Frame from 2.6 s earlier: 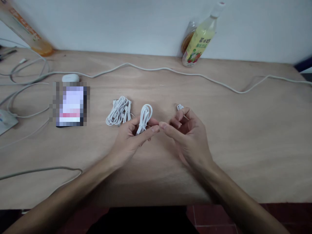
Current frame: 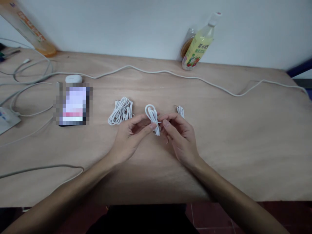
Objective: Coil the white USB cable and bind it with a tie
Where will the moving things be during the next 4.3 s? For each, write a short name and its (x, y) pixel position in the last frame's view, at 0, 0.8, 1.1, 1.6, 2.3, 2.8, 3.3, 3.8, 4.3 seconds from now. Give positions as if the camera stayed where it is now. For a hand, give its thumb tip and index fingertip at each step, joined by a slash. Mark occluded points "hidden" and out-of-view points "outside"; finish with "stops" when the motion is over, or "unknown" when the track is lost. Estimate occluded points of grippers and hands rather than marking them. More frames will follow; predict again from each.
coiled white USB cable: (153, 120) (155, 120) (155, 121) (154, 120) (155, 120) (156, 121) (155, 126) (155, 126) (152, 122)
left hand: (163, 125)/(163, 119) (159, 127)/(164, 121) (158, 127)/(162, 122) (159, 124)/(158, 126) (157, 126)/(159, 123) (156, 127)/(159, 124) (161, 127)/(163, 128) (163, 127)/(163, 127) (158, 124)/(158, 127)
right hand: (161, 120)/(159, 122) (160, 119)/(160, 127) (160, 121)/(162, 127) (163, 126)/(161, 130) (161, 122)/(160, 129) (160, 124)/(160, 128) (162, 129)/(157, 128) (162, 130)/(155, 130) (165, 122)/(159, 126)

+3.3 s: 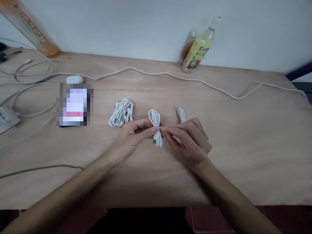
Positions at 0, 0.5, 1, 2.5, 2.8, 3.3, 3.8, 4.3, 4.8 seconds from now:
coiled white USB cable: (156, 127) (156, 128) (153, 123) (156, 124) (157, 125) (155, 126) (153, 125) (152, 129) (150, 136)
white twist tie: (160, 128) (160, 128) (159, 125) (161, 126) (162, 126) (160, 128) (160, 126) (159, 128) (165, 120)
left hand: (162, 128)/(164, 130) (164, 129)/(164, 129) (159, 125)/(159, 128) (160, 128)/(159, 128) (160, 129)/(160, 129) (163, 128)/(156, 135) (157, 125)/(159, 126) (153, 119)/(165, 126) (150, 113)/(174, 123)
right hand: (163, 131)/(158, 130) (163, 132)/(156, 132) (166, 124)/(160, 128) (164, 123)/(164, 130) (165, 124)/(165, 129) (163, 127)/(161, 133) (165, 125)/(161, 130) (161, 126)/(161, 131) (157, 130)/(157, 134)

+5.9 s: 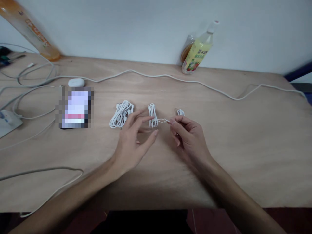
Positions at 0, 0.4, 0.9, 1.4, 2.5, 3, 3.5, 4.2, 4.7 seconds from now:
white twist tie: (163, 121) (157, 128) (158, 132) (158, 130) (157, 126) (155, 124) stops
left hand: (156, 132)/(156, 119) (159, 131)/(159, 130) (162, 134)/(159, 136) (163, 133)/(160, 136) (162, 133)/(160, 139) (160, 131)/(158, 136) (163, 132)/(158, 138) (163, 131)/(155, 142) (162, 130)/(156, 139)
right hand: (166, 120)/(168, 126) (161, 125)/(163, 132) (159, 128)/(161, 133) (160, 126)/(161, 132) (159, 129)/(162, 133) (160, 129)/(159, 131) (162, 129)/(161, 133) stops

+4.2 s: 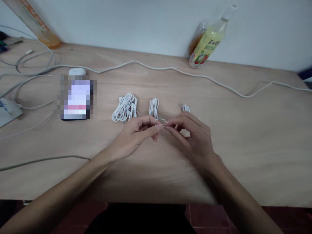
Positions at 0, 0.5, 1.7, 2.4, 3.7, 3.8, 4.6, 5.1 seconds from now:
white twist tie: (160, 120) (160, 120) (160, 121) (161, 120) (162, 129) stops
left hand: (168, 126)/(159, 137) (168, 124)/(161, 134) (168, 126)/(160, 135) (165, 125)/(161, 130) (160, 128)/(160, 129) (160, 127)/(160, 130) (160, 124)/(159, 129) (159, 125)/(158, 131)
right hand: (166, 126)/(165, 128) (167, 125)/(164, 129) (168, 126)/(163, 128) (167, 125)/(169, 121) (163, 127)/(165, 131) (163, 126)/(165, 131) (164, 126)/(160, 129) (165, 128)/(160, 132)

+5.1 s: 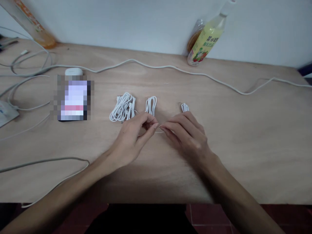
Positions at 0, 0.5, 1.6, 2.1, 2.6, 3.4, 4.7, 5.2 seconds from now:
white twist tie: (159, 129) (158, 131) (158, 129) (158, 128) (159, 128) (160, 130) (163, 121) (160, 121)
left hand: (158, 124)/(157, 130) (160, 124)/(158, 131) (156, 126)/(156, 130) (156, 125)/(157, 129) (155, 126)/(157, 129) (159, 125)/(158, 130) (155, 120)/(156, 122) (155, 120)/(154, 122)
right hand: (163, 127)/(158, 132) (164, 131)/(155, 133) (162, 126)/(162, 131) (162, 125)/(161, 130) (163, 125)/(161, 131) (164, 125)/(163, 130) (174, 116)/(170, 112) (164, 119)/(167, 126)

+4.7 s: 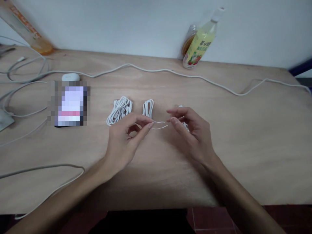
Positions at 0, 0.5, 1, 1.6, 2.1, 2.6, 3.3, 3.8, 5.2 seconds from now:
coiled white USB cable: (148, 109) (148, 109) (148, 109) (146, 115) (148, 113) (155, 126) stops
left hand: (152, 124)/(153, 126) (151, 124)/(151, 125) (140, 118)/(141, 117) (138, 121)/(139, 120) (132, 115)/(131, 117) (152, 122)/(155, 124) (158, 122)/(150, 122) (153, 120)/(150, 119) (156, 127)/(156, 128)
right hand: (170, 119)/(166, 115) (161, 123)/(164, 129) (167, 121)/(167, 125) (148, 112)/(143, 113) (155, 113)/(152, 115) (157, 122)/(149, 133) (154, 126)/(151, 124) (152, 129)/(157, 113) (154, 129)/(157, 128)

